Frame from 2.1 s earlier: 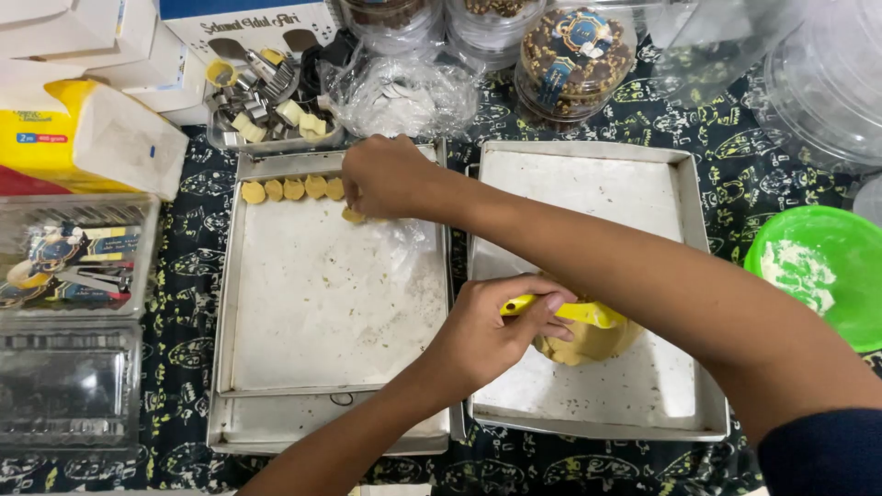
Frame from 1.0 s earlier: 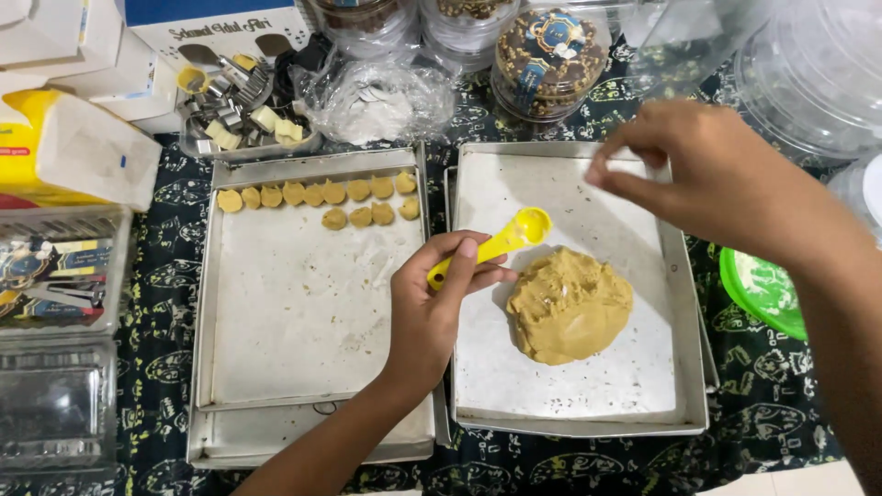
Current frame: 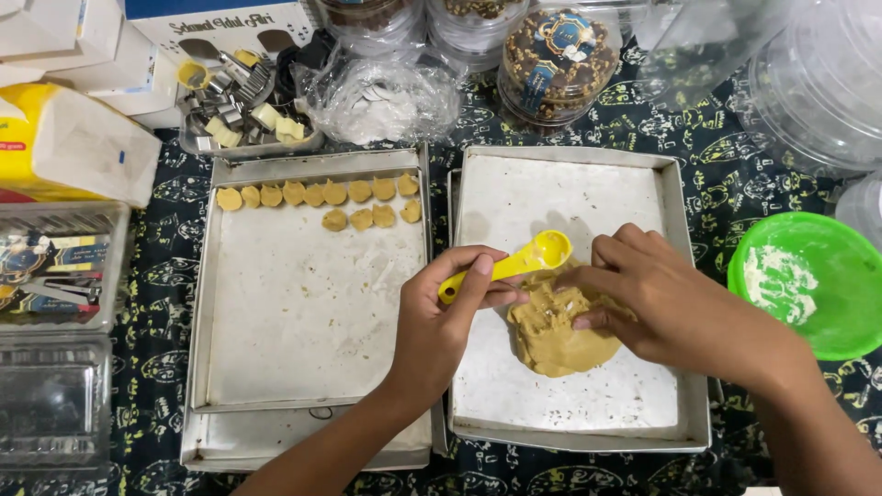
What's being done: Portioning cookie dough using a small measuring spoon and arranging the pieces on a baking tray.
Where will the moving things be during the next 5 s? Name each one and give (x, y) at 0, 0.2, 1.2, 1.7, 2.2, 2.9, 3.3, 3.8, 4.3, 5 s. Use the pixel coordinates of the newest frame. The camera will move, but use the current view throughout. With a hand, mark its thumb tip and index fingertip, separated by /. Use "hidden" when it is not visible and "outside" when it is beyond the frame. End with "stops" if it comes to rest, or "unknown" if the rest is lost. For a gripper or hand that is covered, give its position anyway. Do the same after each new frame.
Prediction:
yellow measuring spoon: (513, 266) (514, 268) (532, 284) stops
small cookie dough piece: hidden hidden (579, 262) (568, 274) (573, 276) (567, 276) (573, 280) (573, 276) stops
left hand: (490, 263)/(507, 258) (490, 264)/(508, 261) (512, 275)/(529, 275) (508, 275)/(525, 277) (509, 277)/(527, 276) (510, 278)/(527, 278) (511, 283)/(533, 284) (509, 278)/(529, 280) stops
right hand: (580, 325)/(554, 286) (582, 325)/(560, 290) (600, 317)/(581, 246) (579, 304)/(575, 274) (576, 299)/(600, 266) (576, 305)/(563, 276) (580, 305)/(576, 278) (577, 305)/(575, 263) (572, 301)/(561, 278) (569, 293)/(577, 255)

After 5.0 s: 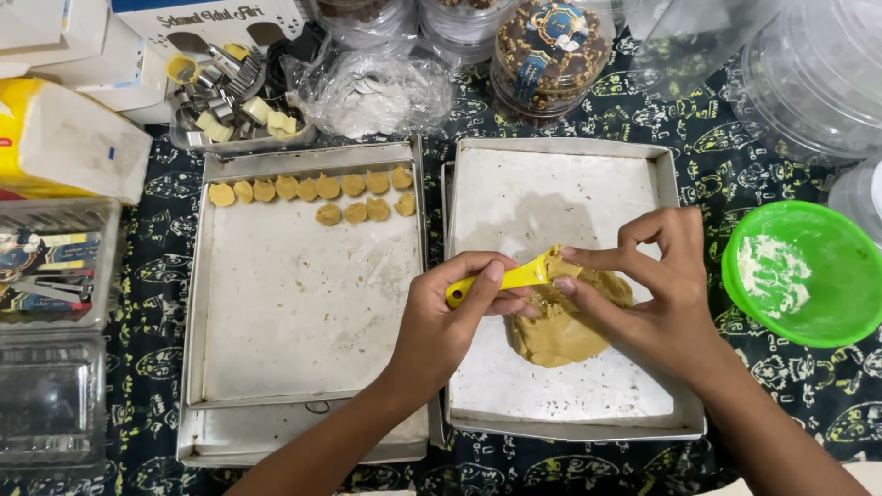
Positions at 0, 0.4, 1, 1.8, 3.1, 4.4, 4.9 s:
right hand: (562, 283)/(569, 245) (562, 281)/(569, 251) (568, 294)/(558, 275) (569, 288)/(572, 264) (584, 274)/(588, 252) (584, 285)/(578, 249) (573, 295)/(567, 260)

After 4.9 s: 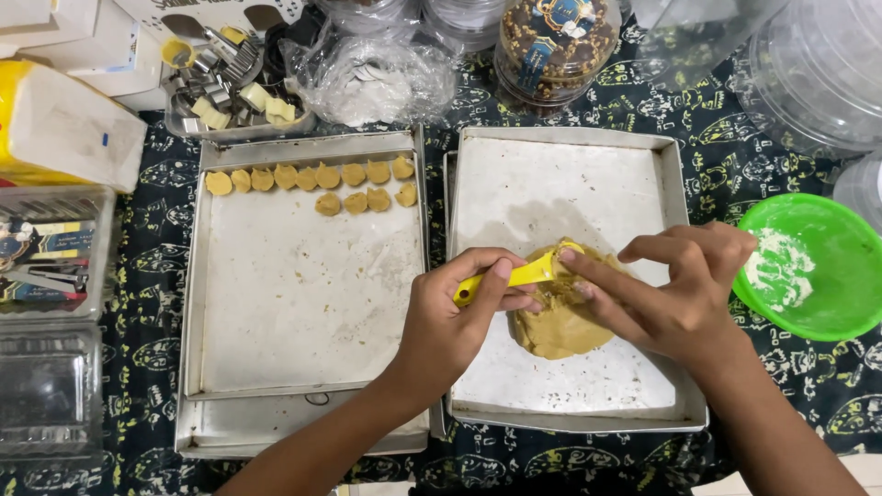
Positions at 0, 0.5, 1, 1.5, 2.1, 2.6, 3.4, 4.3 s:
left hand: (511, 269)/(527, 269) (511, 270)/(528, 268) (512, 270)/(530, 273) (509, 269)/(527, 271) (505, 266)/(522, 266) (500, 259)/(517, 262) stops
right hand: (577, 288)/(572, 253) (578, 300)/(569, 263) (592, 305)/(582, 265) (584, 288)/(579, 251) (609, 292)/(599, 248) (607, 310)/(592, 268) (605, 288)/(587, 253) (592, 298)/(579, 256)

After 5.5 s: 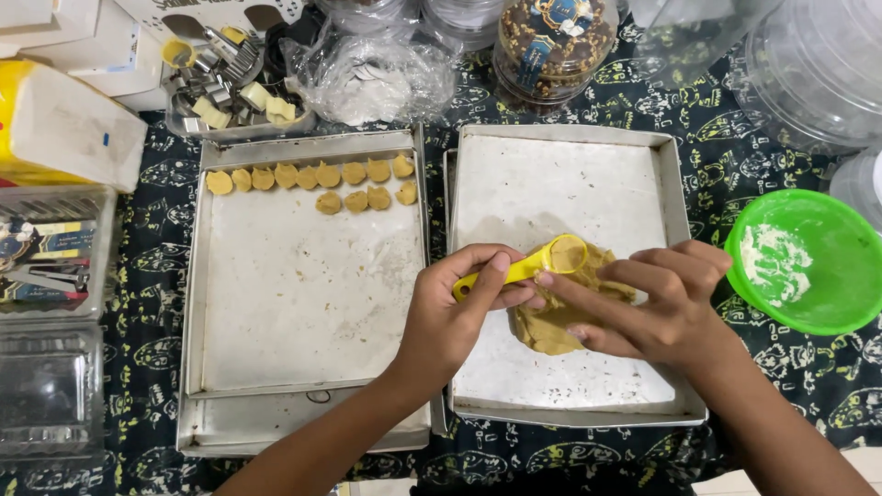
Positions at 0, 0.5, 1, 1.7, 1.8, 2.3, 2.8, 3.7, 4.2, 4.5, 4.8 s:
small cookie dough piece: (568, 255) (567, 252) (568, 252) (569, 251) (572, 251) (570, 251) (568, 252) (555, 246) (563, 254) (565, 263) (586, 266)
right hand: (580, 336)/(556, 283) (583, 306)/(564, 265) (600, 311)/(578, 259) (599, 302)/(571, 263) (620, 305)/(587, 258) (639, 284)/(599, 238) (611, 289)/(593, 238) (560, 282)/(566, 234) (552, 284)/(565, 238) (560, 288)/(563, 245) (584, 293)/(572, 253)

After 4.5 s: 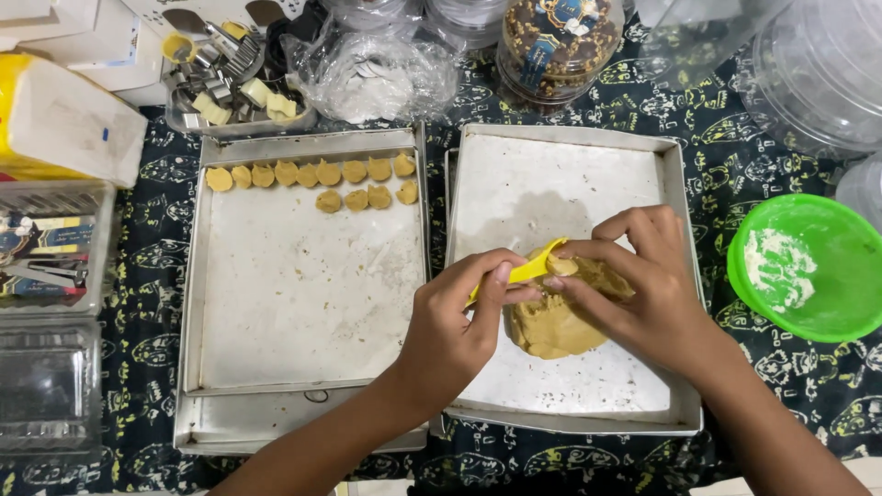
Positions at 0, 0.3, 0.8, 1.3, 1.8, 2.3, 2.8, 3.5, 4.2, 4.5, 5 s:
yellow measuring spoon: (524, 271) (521, 263) (532, 287) (542, 305) (544, 301) (519, 270) (517, 265) (522, 273) stops
small cookie dough piece: (561, 265) (581, 268) (314, 193) (300, 200) (304, 199) (294, 202) stops
small cookie dough piece: hidden hidden hidden hidden hidden hidden hidden hidden (606, 316) (615, 318) (610, 277)
left hand: (507, 276)/(526, 268) (502, 269)/(520, 258) (513, 291)/(530, 289) (529, 315)/(533, 299) (526, 308)/(541, 295) (499, 271)/(515, 264) (497, 255)/(518, 255) (503, 261)/(525, 261) stops
right hand: (556, 290)/(559, 246) (579, 295)/(568, 255) (316, 193)/(317, 186) (307, 190)/(312, 195) (307, 185)/(304, 185) (412, 188)/(415, 154) (609, 319)/(587, 270) (589, 335)/(580, 282) (603, 340)/(601, 305) (615, 347)/(605, 307) (632, 319)/(607, 271)

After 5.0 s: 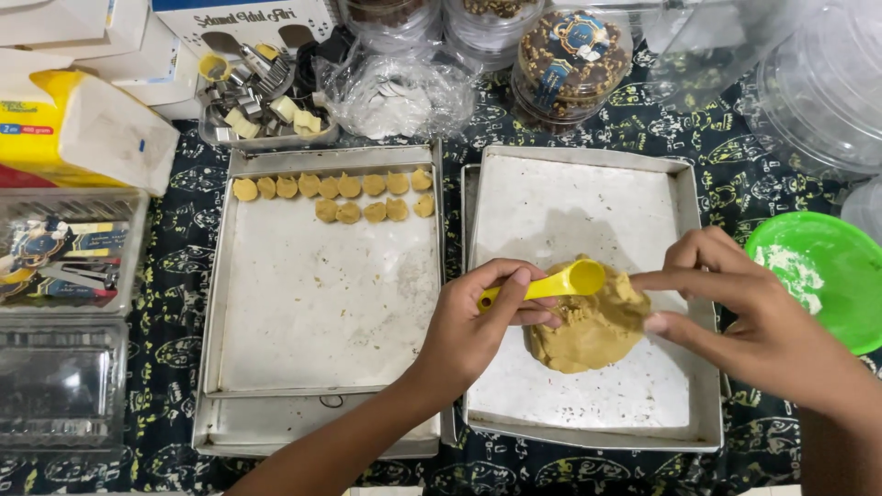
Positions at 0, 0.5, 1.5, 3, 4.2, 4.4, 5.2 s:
small cookie dough piece: (627, 289) (586, 282) (591, 288) (594, 280) stops
left hand: (528, 274)/(549, 277) (534, 279)/(556, 284) (536, 283)/(555, 284) (536, 286)/(558, 277) stops
right hand: (649, 330)/(624, 283) (603, 304)/(596, 281) (603, 308)/(591, 283) (600, 291)/(621, 256) (598, 307)/(588, 280) (596, 298)/(590, 280) (595, 298)/(600, 271)

